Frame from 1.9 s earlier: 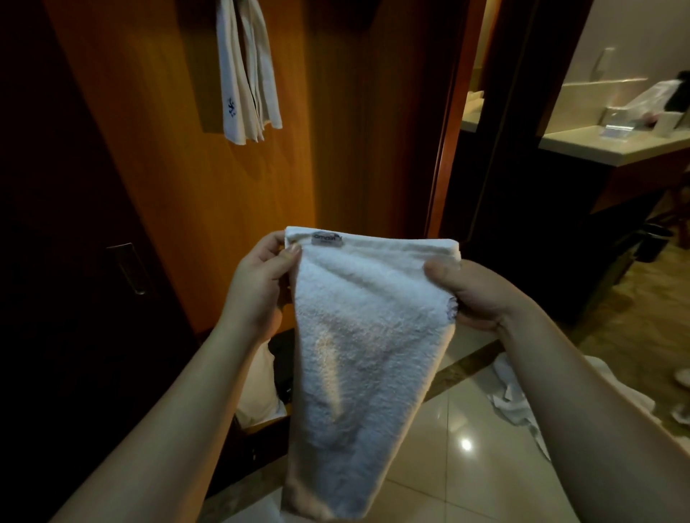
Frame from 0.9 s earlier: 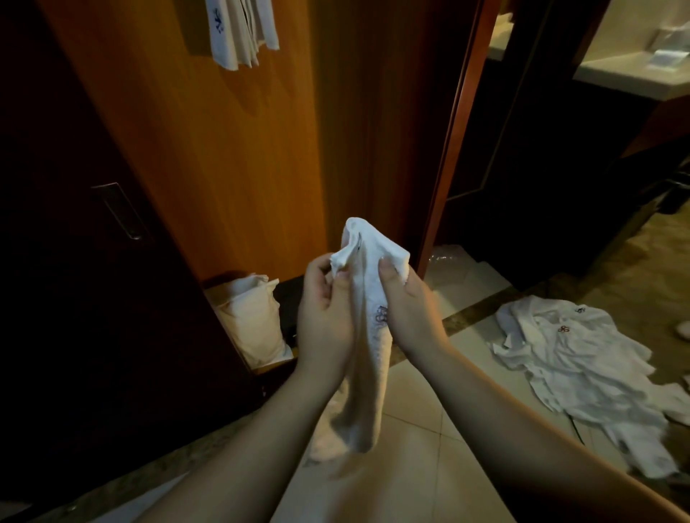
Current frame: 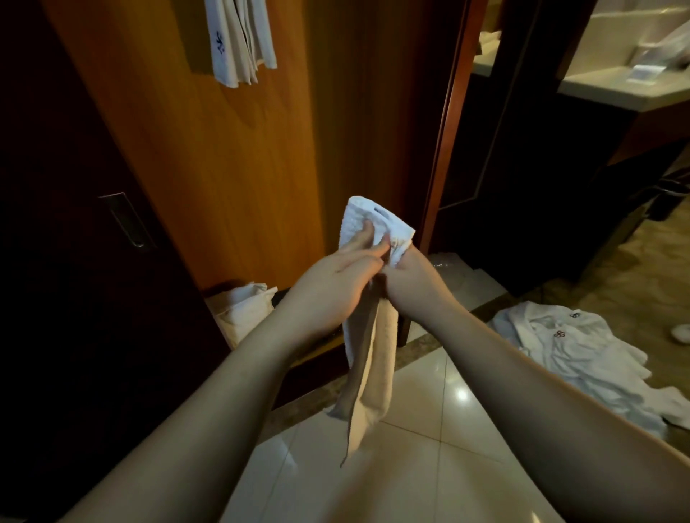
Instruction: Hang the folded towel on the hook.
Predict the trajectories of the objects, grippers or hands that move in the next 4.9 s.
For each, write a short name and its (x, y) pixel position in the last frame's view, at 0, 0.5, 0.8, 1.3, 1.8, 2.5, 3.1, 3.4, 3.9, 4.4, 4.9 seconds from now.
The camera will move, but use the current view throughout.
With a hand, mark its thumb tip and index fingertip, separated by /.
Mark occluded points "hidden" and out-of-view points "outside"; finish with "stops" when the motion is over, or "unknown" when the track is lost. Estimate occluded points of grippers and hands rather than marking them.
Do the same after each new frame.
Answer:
white hand towel with pink flower: (372, 318) (363, 282) (358, 290) (335, 245) (330, 235) (323, 240) (341, 238) (347, 229) (343, 220) (331, 213) (345, 226)
left hand: (362, 251)/(376, 220) (358, 212)/(370, 200) (348, 167)/(353, 170) (331, 99)/(332, 100) (305, 49)/(308, 61) (307, 39)/(318, 54) (316, 34)/(324, 50) (321, 28)/(330, 48) outside outside (272, 28)/(268, 47)
right hand: (366, 262)/(351, 253) (377, 183)/(346, 145) (385, 171)/(373, 164) (355, 231)/(374, 206) (368, 203)/(369, 206) (336, 246)/(331, 225) (371, 248)/(385, 262) (369, 244)/(367, 248) (353, 263)/(347, 253) (361, 210)/(347, 225) (358, 230)/(381, 178)

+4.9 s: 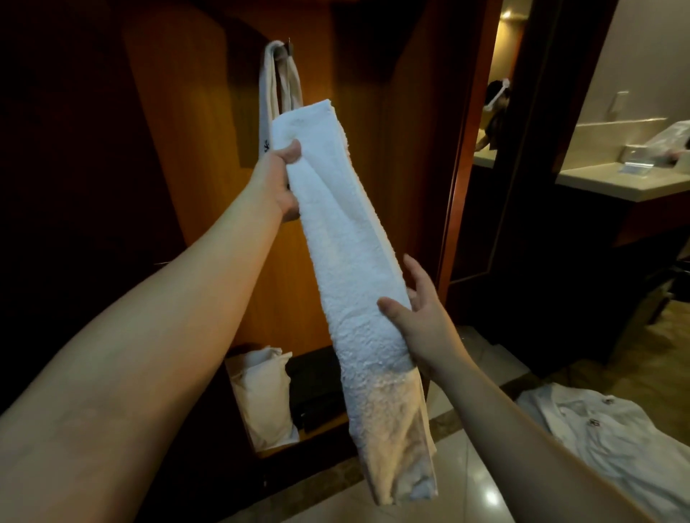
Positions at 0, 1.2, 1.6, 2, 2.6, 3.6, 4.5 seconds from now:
white hand towel with pink flower: (359, 297) (376, 249) (365, 222) (359, 228) (385, 209) (442, 215) (422, 224)
left hand: (311, 152)/(307, 163) (342, 264)/(342, 263) (362, 283)/(358, 280) (371, 290)/(367, 299) (336, 313)/(332, 296) (321, 304)/(327, 288) (304, 339)/(298, 323)
right hand: (370, 301)/(390, 259) (382, 236)/(372, 252) (371, 213)/(362, 242) (365, 207)/(364, 229) (388, 202)/(386, 222) (490, 186)/(501, 181) (456, 207)/(450, 212)

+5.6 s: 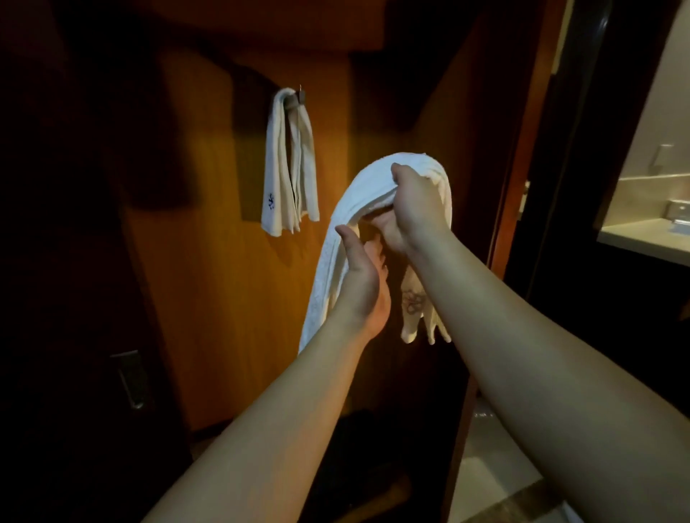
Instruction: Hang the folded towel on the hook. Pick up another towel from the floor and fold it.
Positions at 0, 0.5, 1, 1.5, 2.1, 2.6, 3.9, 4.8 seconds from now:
white hand towel with pink flower: (377, 183) (360, 126) (306, 45) (294, 92) (305, 156) (310, 168) hidden hidden
left hand: (343, 223)/(380, 225) (317, 146)/(323, 147) (250, 27)/(296, 51) (254, 106)/(281, 121) (277, 172)/(289, 195) (346, 257)/(340, 264) outside outside
right hand: (386, 173)/(386, 177) (381, 119)/(371, 130) (342, 25)/(327, 42) (327, 104)/(318, 116) (329, 156)/(320, 182) (379, 276)/(381, 269) outside outside

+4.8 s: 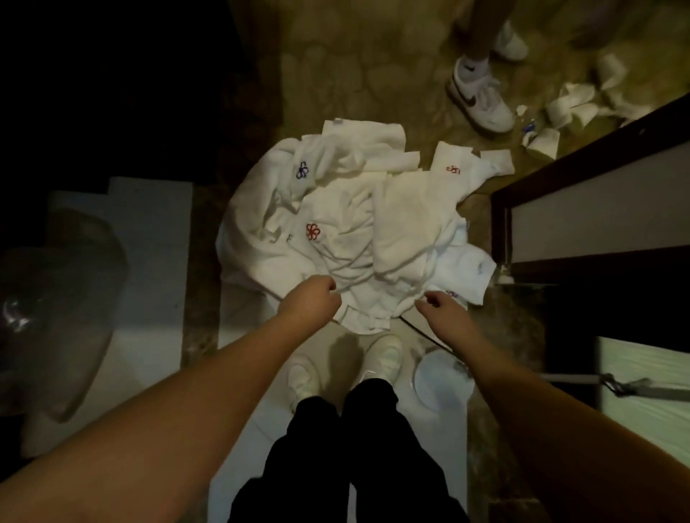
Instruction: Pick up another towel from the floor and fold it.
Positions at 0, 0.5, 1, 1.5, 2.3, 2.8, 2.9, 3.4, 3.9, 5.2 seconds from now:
white hand towel with red flower: (410, 221) (410, 221) (404, 223) (408, 233) (356, 226) (358, 211) (361, 212) (333, 216) (294, 291) hidden
left hand: (336, 295)/(331, 295) (404, 195)/(395, 179) (392, 193)/(392, 192) (435, 180)/(438, 177) (282, 273)/(279, 277) (294, 256)/(285, 236) (286, 253)/(282, 241) (277, 256)/(277, 253) (227, 327)/(211, 318) unknown
right hand: (415, 300)/(424, 294) (418, 217)/(432, 214) (429, 229)/(430, 231) (441, 211)/(451, 177) (364, 296)/(376, 267) (319, 249)/(322, 219) (319, 250)/(319, 217) (293, 279)/(288, 246) (258, 268)/(286, 253) unknown

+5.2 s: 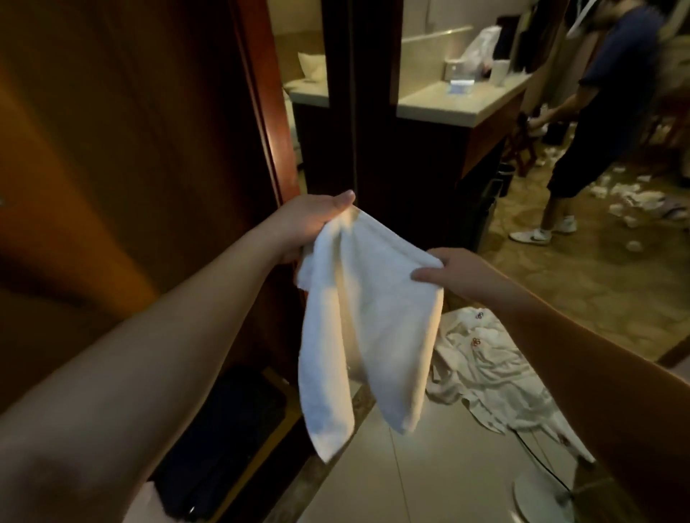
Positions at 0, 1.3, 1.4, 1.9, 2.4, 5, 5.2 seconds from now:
white hand towel with red flower: (372, 313) outside outside hidden outside hidden hidden
left hand: (355, 198)/(356, 228) (64, 513)/(77, 482) outside outside outside outside outside
right hand: (407, 271)/(415, 269) (225, 499)/(256, 467) outside unknown

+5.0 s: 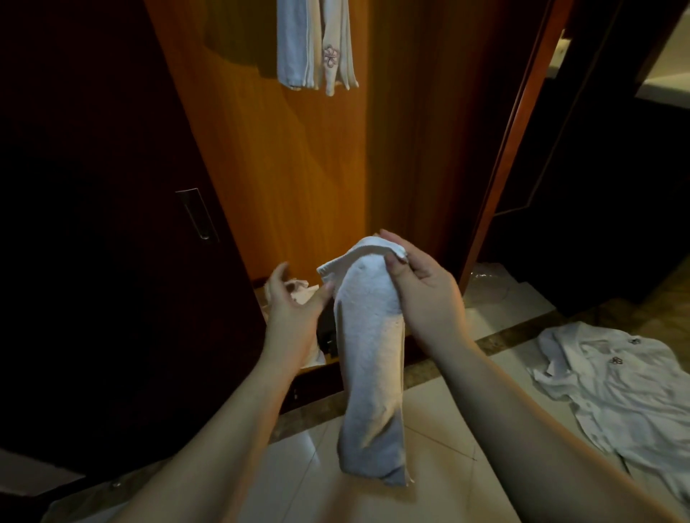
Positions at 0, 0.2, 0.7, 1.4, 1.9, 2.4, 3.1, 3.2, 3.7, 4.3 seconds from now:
white hand towel with red flower: (370, 356) (377, 359) (384, 329) (379, 293) (359, 333) (363, 318) (373, 341) (373, 344) (375, 347) (371, 333)
left hand: (340, 278)/(300, 248) (341, 295)/(338, 280) (329, 263)/(313, 249) (303, 181)/(320, 180) (299, 203)/(315, 200) (324, 249)/(341, 258) (319, 265)/(339, 270) (322, 279)/(344, 276) (357, 297)/(368, 287) (369, 296)/(380, 282)
right hand: (380, 252)/(373, 231) (393, 238)/(381, 223) (465, 222)/(446, 211) (474, 163)/(458, 163) (434, 227)/(413, 223) (414, 211)/(390, 224) (426, 253)/(409, 286) (420, 272)/(395, 300) (394, 282)/(363, 291) (377, 296)/(360, 310)

